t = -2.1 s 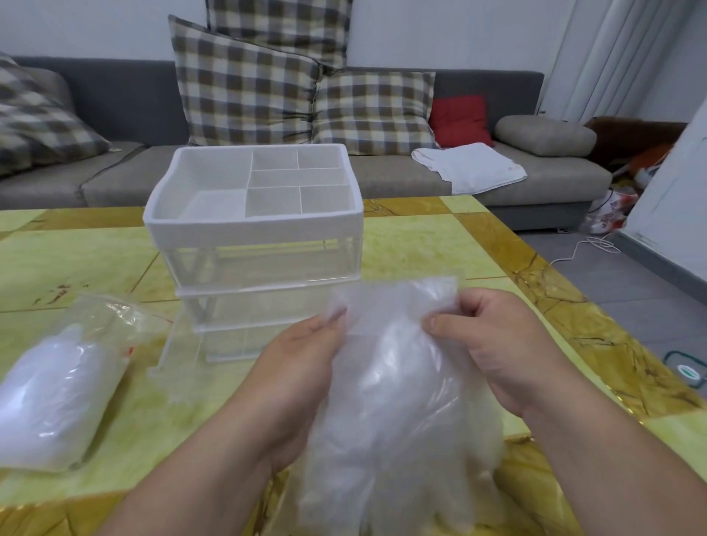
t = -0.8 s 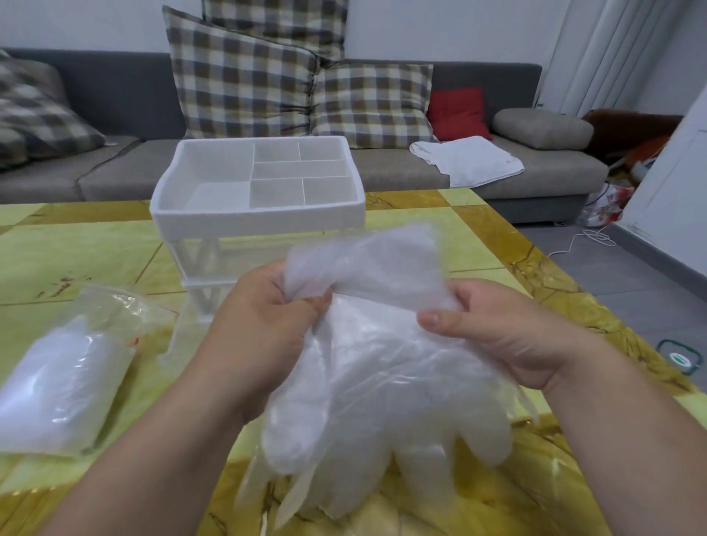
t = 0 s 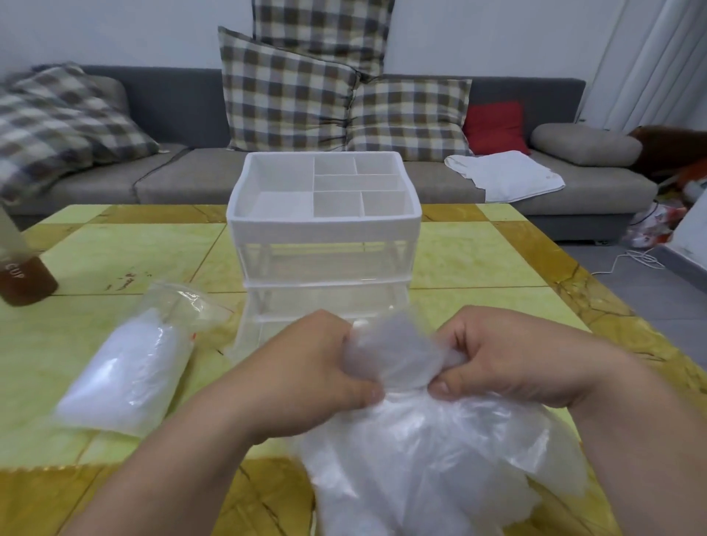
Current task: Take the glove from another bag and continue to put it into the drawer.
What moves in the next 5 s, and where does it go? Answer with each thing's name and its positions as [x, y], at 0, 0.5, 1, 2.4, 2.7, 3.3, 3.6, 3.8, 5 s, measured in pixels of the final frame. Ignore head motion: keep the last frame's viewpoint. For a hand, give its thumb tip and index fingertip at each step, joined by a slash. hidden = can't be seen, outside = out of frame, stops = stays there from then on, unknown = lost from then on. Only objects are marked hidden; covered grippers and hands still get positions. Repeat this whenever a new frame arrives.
clear plastic glove: [425, 437] [372, 248] [334, 286] [325, 316] [329, 337] [337, 327] [343, 332] [335, 327] [340, 331]
left hand: [381, 388]/[374, 382] [312, 238]/[323, 224] [277, 304]/[285, 309] [305, 326]/[324, 312] [301, 333]/[318, 323] [337, 329]/[320, 293] [324, 310]/[310, 307] [294, 309]/[312, 308] [313, 308]/[303, 333]
right hand: [428, 394]/[439, 396] [486, 211]/[490, 169] [345, 315]/[336, 322] [344, 314]/[335, 322] [336, 344]/[308, 321] [334, 344]/[330, 321] [344, 310]/[338, 303] [346, 380]/[347, 351] [379, 336]/[380, 346]

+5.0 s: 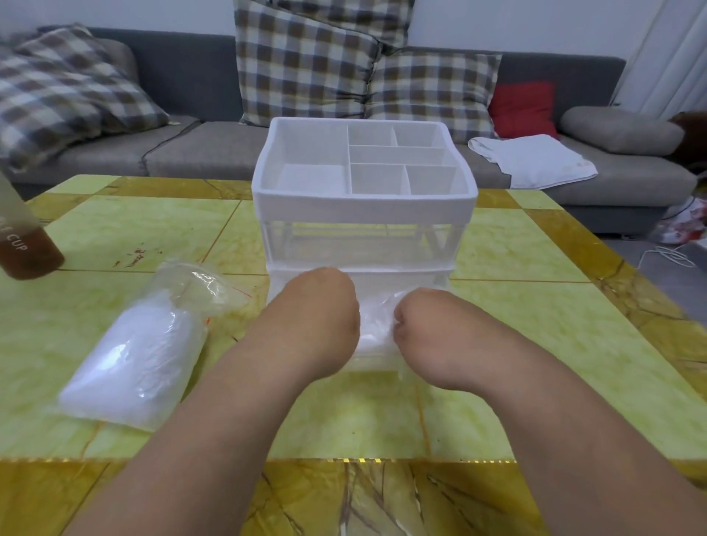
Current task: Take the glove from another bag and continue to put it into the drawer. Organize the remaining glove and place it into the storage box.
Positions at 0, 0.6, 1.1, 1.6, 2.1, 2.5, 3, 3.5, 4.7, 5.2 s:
clear plastic glove: [376, 326] [375, 317] [363, 318] stops
zip bag of plastic gloves: [144, 351] [144, 351] [144, 351] [161, 353] [186, 434] [356, 482] [449, 432] [460, 447] [459, 434] [471, 463]
left hand: [344, 299]/[335, 327] [366, 317]/[336, 302] [325, 316]/[326, 332] [220, 329]/[125, 288] [158, 505]/[219, 359] outside/[366, 383] [452, 491]/[434, 366] [458, 496]/[438, 356] [442, 501]/[427, 391] [458, 467]/[449, 430]
right hand: [420, 334]/[426, 347] [399, 364]/[423, 380] [370, 319]/[402, 348] [338, 383]/[379, 411] [346, 393]/[342, 384] [425, 432]/[436, 452] [478, 415]/[496, 454] [460, 459]/[498, 480] [473, 407]/[509, 442] [516, 498]/[482, 457]

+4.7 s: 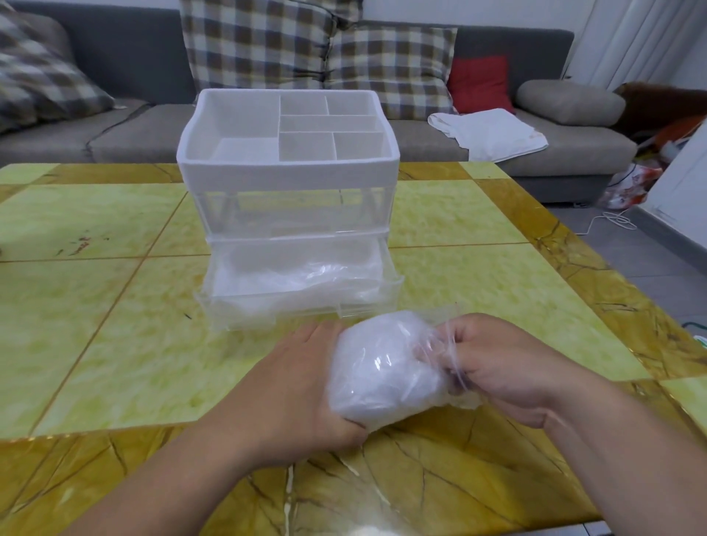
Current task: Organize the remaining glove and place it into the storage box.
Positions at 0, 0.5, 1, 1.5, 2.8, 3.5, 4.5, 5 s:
zip bag of plastic gloves: [381, 370] [382, 389] [375, 383] [266, 383] [175, 380] stops
clear plastic glove: hidden hidden hidden [482, 333] [474, 356] [484, 398] [524, 370] [563, 395]
clear plastic glove: hidden hidden hidden [474, 331] [470, 358] [461, 400] [447, 409] [451, 409]
left hand: [372, 432]/[362, 342] [376, 396]/[379, 372] [367, 392]/[376, 381] [256, 447]/[269, 338] [455, 362]/[460, 336] [424, 333]/[431, 349] [442, 342]/[429, 361] [439, 326]/[404, 289]
right hand: [402, 351]/[432, 378] [432, 419]/[408, 392] [437, 374]/[438, 369] [486, 326]/[479, 328] [519, 365]/[491, 280] [494, 370]/[477, 341] [527, 302]/[513, 262] [529, 355]/[532, 299]

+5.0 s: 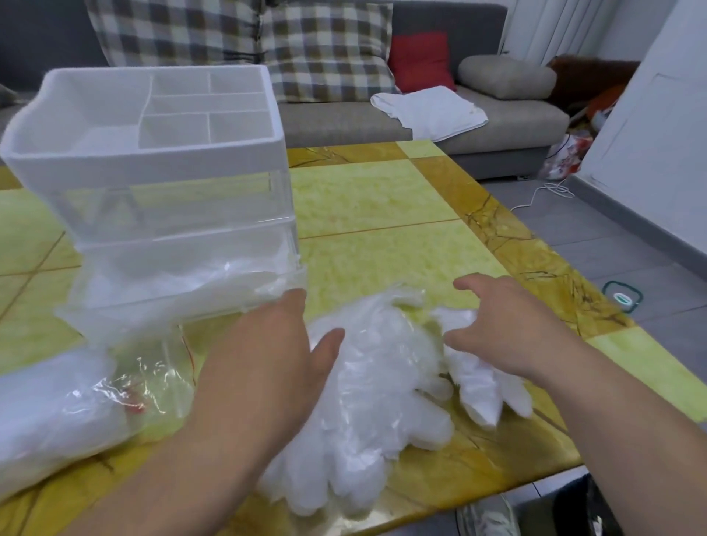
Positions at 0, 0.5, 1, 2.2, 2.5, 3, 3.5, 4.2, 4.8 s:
clear plastic glove: [481, 370] [449, 278] [464, 297] [390, 349] [403, 353] [468, 353] [418, 381] [344, 354] [360, 366]
clear plastic glove: [359, 403] [369, 334] [325, 412] stops
left hand: [341, 317]/[309, 282] [352, 383]/[380, 322] [403, 309]/[379, 241] [345, 309]/[343, 245] [345, 311]/[340, 236] [439, 375]/[412, 252] [376, 307]/[357, 334] [319, 272]/[295, 305] [342, 300]/[323, 307]
right hand: [447, 334]/[451, 277] [458, 261]/[453, 253] [477, 251]/[451, 239] [397, 346]/[402, 328] [415, 352]/[398, 344] [403, 306]/[429, 350] [386, 323]/[412, 344] [423, 295]/[409, 214] [371, 324]/[370, 295]

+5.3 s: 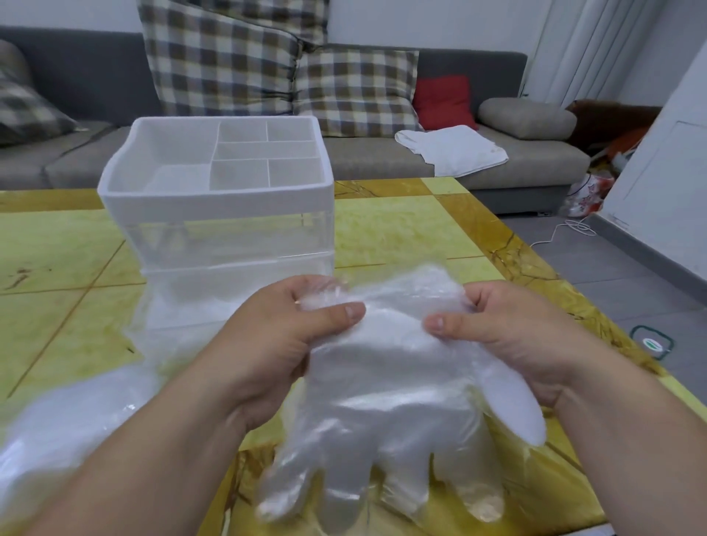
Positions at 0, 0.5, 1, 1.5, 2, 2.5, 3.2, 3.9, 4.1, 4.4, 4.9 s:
clear plastic glove: [398, 387] [407, 380] [405, 383] [395, 386] [397, 355] [410, 349] [414, 356] [341, 391] [330, 393] [248, 214] [232, 276]
clear plastic drawer: [197, 325] [197, 325] [197, 325] [197, 325] [197, 325] [197, 325] [248, 323] [174, 335] stops
left hand: [375, 331]/[358, 296] [390, 305]/[376, 346] [369, 310]/[350, 351] [362, 289]/[359, 330] [368, 263]/[348, 300] [373, 344]/[314, 347] [257, 340]/[251, 337] [333, 344]/[312, 233] [297, 308]/[274, 332] [216, 221]/[224, 225] [180, 273]/[174, 296]
right hand: [420, 332]/[421, 328] [426, 353]/[423, 329] [426, 305]/[431, 330] [434, 350]/[441, 336] [439, 376]/[407, 330] [442, 281]/[423, 277] [427, 277]/[399, 262] [326, 317]/[314, 335] [303, 306]/[291, 323] [257, 196]/[236, 158] [246, 281]/[244, 274]

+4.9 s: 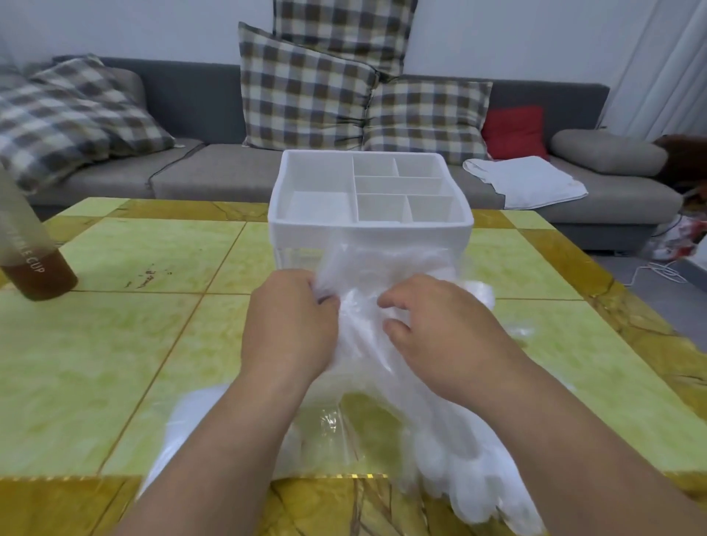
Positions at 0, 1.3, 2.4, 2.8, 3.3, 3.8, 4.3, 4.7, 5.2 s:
clear plastic glove: [370, 304] [375, 326] [369, 333] [376, 333] [374, 333] [383, 335] [338, 332] stops
left hand: [322, 296]/[319, 318] [366, 354]/[364, 323] [348, 324]/[343, 324] [348, 320]/[346, 333] [371, 342]/[367, 307] [366, 336]/[368, 305] [357, 403]/[355, 360] [487, 354]/[489, 344] [443, 377]/[499, 391]
right hand: [386, 311]/[376, 302] [361, 348]/[417, 368] [386, 344]/[371, 318] [384, 342]/[375, 326] [383, 351]/[374, 327] [441, 354]/[396, 361] [421, 379]/[401, 367] [537, 316]/[521, 318] [478, 438]/[468, 371]

